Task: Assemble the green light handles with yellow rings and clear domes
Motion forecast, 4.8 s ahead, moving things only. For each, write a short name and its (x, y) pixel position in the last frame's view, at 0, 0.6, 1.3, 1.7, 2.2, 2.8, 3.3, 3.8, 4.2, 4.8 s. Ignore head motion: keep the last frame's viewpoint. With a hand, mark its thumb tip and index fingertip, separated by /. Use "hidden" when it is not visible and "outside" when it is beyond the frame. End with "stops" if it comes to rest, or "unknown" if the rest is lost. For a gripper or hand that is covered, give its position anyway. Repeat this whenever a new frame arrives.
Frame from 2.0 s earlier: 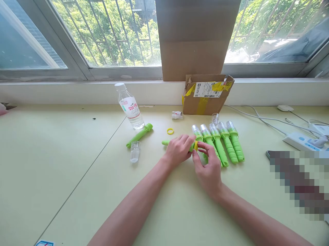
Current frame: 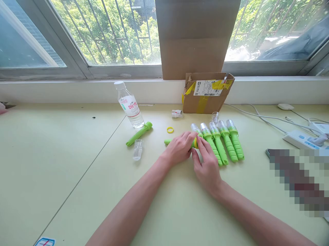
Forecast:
left hand: (188, 146)/(197, 137) (192, 143)/(195, 134) (197, 144)/(194, 136) (196, 145)/(196, 135) (196, 145)/(196, 135) (196, 145)/(195, 136) (187, 145)/(188, 140) (189, 149)/(190, 140) (189, 150)/(190, 144) (188, 147)/(188, 145)
right hand: (196, 151)/(196, 136) (198, 148)/(199, 134) (199, 148)/(203, 143) (198, 147)/(203, 147) (198, 147)/(203, 146) (198, 145)/(202, 145) (197, 147)/(201, 147) (197, 148)/(203, 148) stops

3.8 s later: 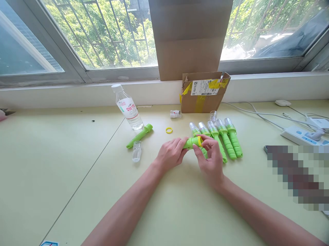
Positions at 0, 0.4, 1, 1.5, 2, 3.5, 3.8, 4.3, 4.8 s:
left hand: (187, 149)/(189, 140) (188, 149)/(188, 143) (187, 147)/(186, 145) (189, 149)/(186, 146) (189, 149)/(186, 148) (192, 150)/(186, 149) (193, 151)/(187, 149) (192, 151)/(188, 151) (191, 148)/(187, 145)

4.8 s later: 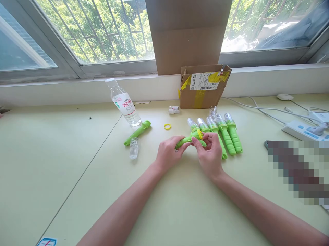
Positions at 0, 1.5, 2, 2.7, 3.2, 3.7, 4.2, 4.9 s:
left hand: (189, 144)/(185, 141) (191, 148)/(182, 145) (190, 146)/(182, 149) (184, 146)/(178, 147) (185, 145)/(181, 141) (184, 145)/(183, 139) (186, 146)/(184, 141) (183, 144)/(180, 142)
right hand: (194, 140)/(202, 140) (191, 143)/(199, 140) stops

